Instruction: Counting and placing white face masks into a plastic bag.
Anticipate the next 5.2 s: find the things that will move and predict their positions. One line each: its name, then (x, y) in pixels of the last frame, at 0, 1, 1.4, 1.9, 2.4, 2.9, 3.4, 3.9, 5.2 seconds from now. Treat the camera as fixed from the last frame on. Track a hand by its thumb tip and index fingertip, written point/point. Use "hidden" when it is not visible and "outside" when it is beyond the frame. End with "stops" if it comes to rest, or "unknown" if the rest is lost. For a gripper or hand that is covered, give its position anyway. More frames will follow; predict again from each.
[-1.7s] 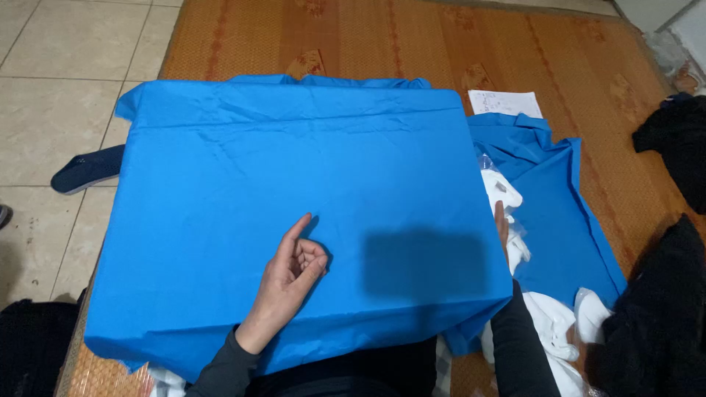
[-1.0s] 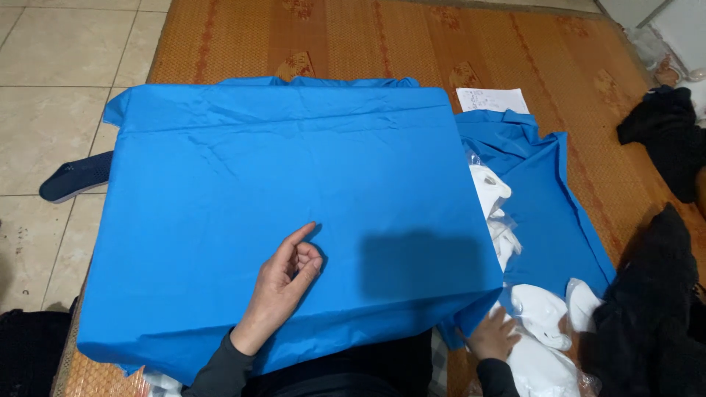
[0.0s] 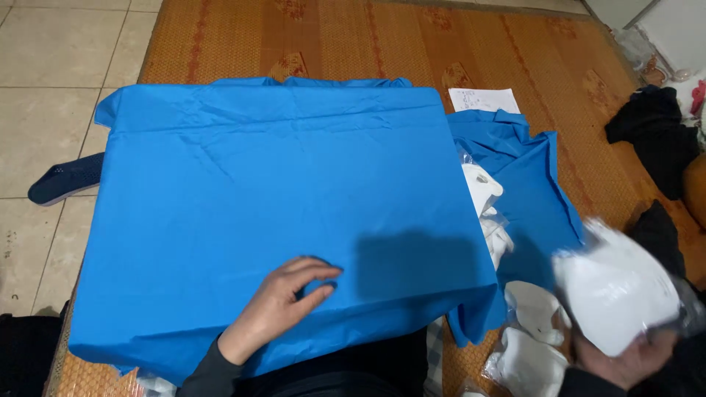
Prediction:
clear plastic bag: (618, 289) (309, 196) (288, 175) (227, 134) (258, 157) (264, 154) (238, 154) (190, 174) (169, 163)
bundle of white face masks: (616, 290) (318, 206) (294, 199) (323, 210) (408, 164) stops
white face mask: hidden hidden hidden (233, 137) (262, 162) (269, 163) (283, 219) (385, 177) (320, 180)
left hand: (332, 290)/(339, 272) (293, 184)/(291, 173) (264, 144)/(267, 145) (190, 102)/(193, 103) (220, 126)/(225, 127) (226, 141)/(225, 139) (184, 116)/(189, 118) (180, 144)/(133, 109) (280, 241)/(277, 214)
right hand: (664, 324)/(643, 275) (358, 187)/(347, 161) (308, 217)/(309, 183) (351, 203)/(355, 163) (344, 211)/(335, 195) (314, 196)/(312, 192) (325, 212)/(321, 219) (401, 199)/(411, 173) (340, 202)/(336, 185)

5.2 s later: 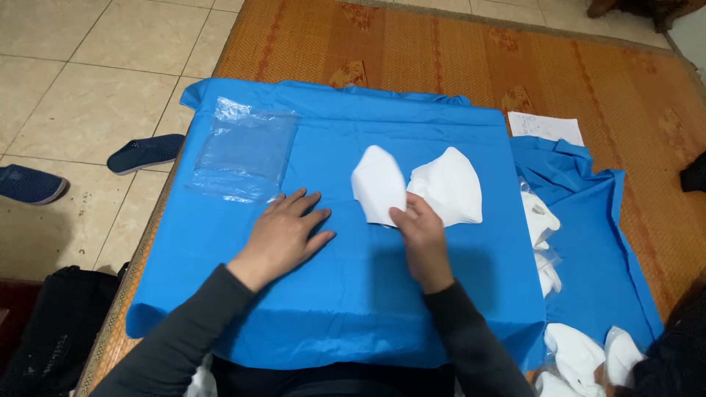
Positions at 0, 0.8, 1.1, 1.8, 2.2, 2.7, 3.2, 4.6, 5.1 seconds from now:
white face mask: (379, 185) (390, 171) (382, 179) (375, 191) stops
left hand: (331, 239)/(331, 212) (331, 205)/(327, 175) (351, 184)/(345, 157) (331, 187)/(337, 177) (335, 190)/(337, 175) (324, 166)/(332, 173) (315, 161)/(323, 161) (328, 175)/(332, 170) (329, 176)/(331, 168)
right hand: (395, 210)/(392, 193) (415, 202)/(411, 178) (405, 200)/(414, 178) (391, 216)/(391, 199) (472, 196)/(481, 179) (480, 195)/(511, 171) (480, 196)/(514, 165) (498, 187)/(507, 164) (504, 178)/(508, 174)

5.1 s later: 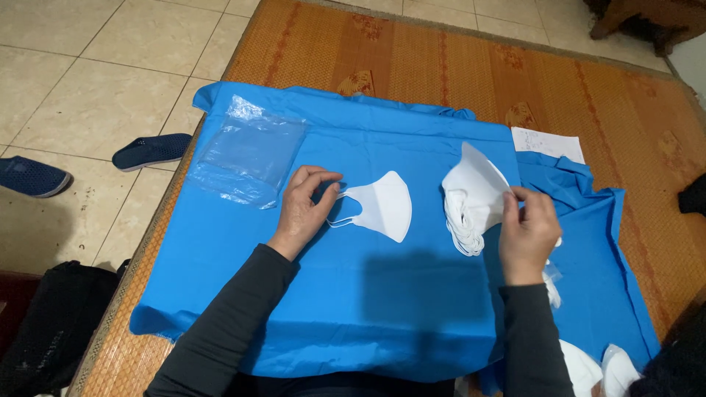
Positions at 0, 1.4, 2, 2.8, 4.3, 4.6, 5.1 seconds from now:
white face mask: (478, 181) (380, 204) stops
left hand: (335, 186)/(338, 178) (334, 200)/(339, 192) (343, 206)/(342, 189) (340, 203)/(345, 187) (339, 186)/(338, 178) stops
right hand: (508, 194)/(513, 190) (403, 222)/(402, 206) (394, 242)/(403, 213) (401, 240)/(403, 217) (506, 203)/(518, 194) (525, 192)/(530, 188) (514, 204)/(520, 191)

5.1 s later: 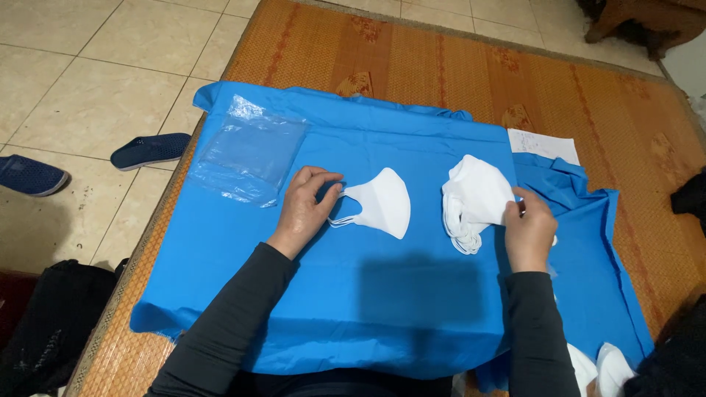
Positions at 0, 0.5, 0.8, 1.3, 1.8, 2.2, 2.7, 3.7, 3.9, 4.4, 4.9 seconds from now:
white face mask: (482, 191) (484, 191) (435, 190) (383, 196) (381, 200) (381, 202) (381, 202) hidden hidden hidden hidden
white face mask: hidden hidden hidden (483, 192) (483, 192) (483, 192) (483, 189) (407, 190) (395, 189) (381, 200) (381, 201)
left hand: (339, 188)/(340, 179) (340, 189)/(340, 178) (358, 209)/(358, 161) (338, 195)/(341, 182) (334, 198)/(338, 191) (340, 202)/(339, 185) (337, 183)/(335, 176) (351, 215)/(364, 176) (349, 198)/(354, 173) (339, 199)/(345, 187) (335, 199)/(342, 190)
right hand: (511, 202)/(517, 190) (517, 197)/(522, 194) (480, 203)/(482, 196) (409, 209)/(409, 191) (403, 217)/(399, 201) (412, 215)/(412, 198) (488, 212)/(524, 189) (442, 209)/(439, 196) (420, 210)/(426, 182) (404, 214)/(404, 197) (403, 217)/(399, 204)

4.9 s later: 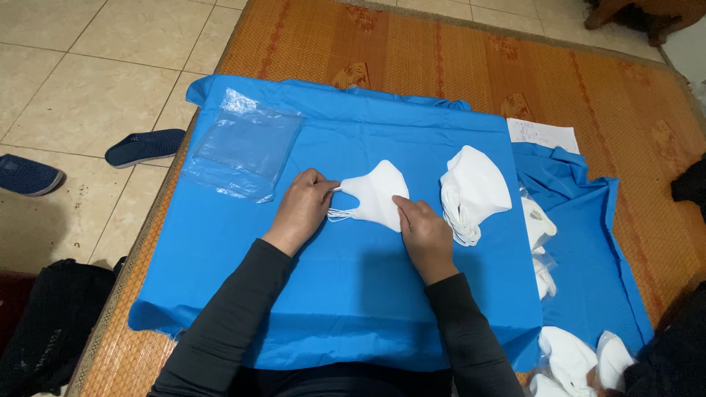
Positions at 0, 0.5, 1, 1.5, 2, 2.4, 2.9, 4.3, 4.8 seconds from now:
white face mask: (480, 183) (480, 183) (480, 183) (478, 180) (452, 165) (391, 183) (379, 194) stops
left hand: (331, 194)/(337, 184) (338, 194)/(336, 179) (333, 180)/(333, 173) (335, 181)/(333, 173) (350, 195)/(349, 169) (335, 181)/(342, 162) (338, 194)/(340, 180) (333, 177)/(332, 173) (331, 172)/(331, 171)
right hand: (400, 210)/(396, 197) (419, 211)/(420, 195) (483, 202)/(520, 176) (481, 205)/(508, 180) (486, 189)/(491, 180) (414, 208)/(429, 174) (402, 214)/(408, 188) (492, 199)/(524, 173) (485, 204)/(511, 179)

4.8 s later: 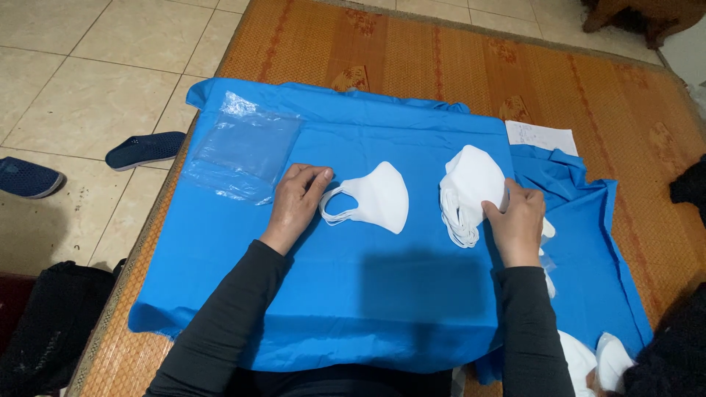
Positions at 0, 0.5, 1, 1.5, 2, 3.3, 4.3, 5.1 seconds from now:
white face mask: (477, 183) (470, 173) (387, 180) (377, 194) (377, 197) (378, 198) hidden hidden
white face mask: hidden hidden (478, 186) (478, 186) (478, 186) (477, 183) (394, 177) (377, 195)
left hand: (329, 174)/(329, 173) (337, 180)/(335, 172) (343, 189)/(343, 162) (341, 199)/(343, 182) (333, 197)/(339, 185) (331, 176)/(331, 175) (356, 205)/(353, 165) (337, 200)/(340, 185)
right hand: (483, 206)/(508, 181) (499, 186)/(507, 184) (408, 204)/(419, 177) (399, 214)/(407, 188) (398, 215)/(399, 200) (482, 207)/(508, 180) (424, 202)/(434, 172) (402, 212)/(404, 190)

